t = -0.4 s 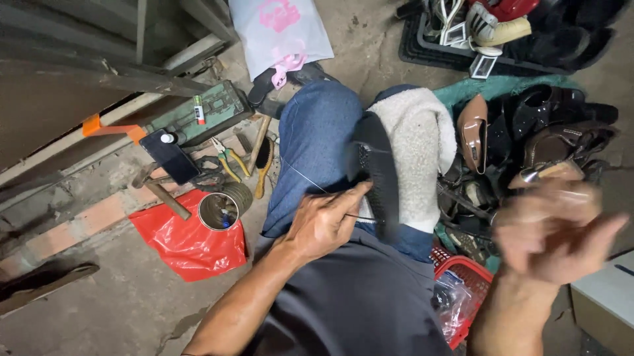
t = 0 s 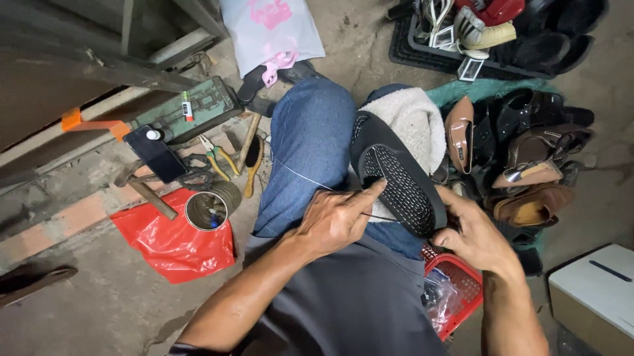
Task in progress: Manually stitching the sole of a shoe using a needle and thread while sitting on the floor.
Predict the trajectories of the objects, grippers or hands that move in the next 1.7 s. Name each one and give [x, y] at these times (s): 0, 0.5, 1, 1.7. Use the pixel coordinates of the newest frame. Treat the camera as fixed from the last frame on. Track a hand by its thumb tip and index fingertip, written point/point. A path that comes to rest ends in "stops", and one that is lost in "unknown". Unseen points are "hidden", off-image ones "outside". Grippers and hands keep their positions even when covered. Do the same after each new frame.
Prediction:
stitching awl with thread: [372, 216] [358, 209] [371, 218] [367, 218]
left hand: [364, 199]/[386, 182] [353, 198]/[373, 180] [364, 205]/[385, 188] [354, 204]/[373, 190]
right hand: [434, 244]/[417, 190] [430, 246]/[424, 195] [433, 246]/[436, 220] [400, 205]/[404, 200]

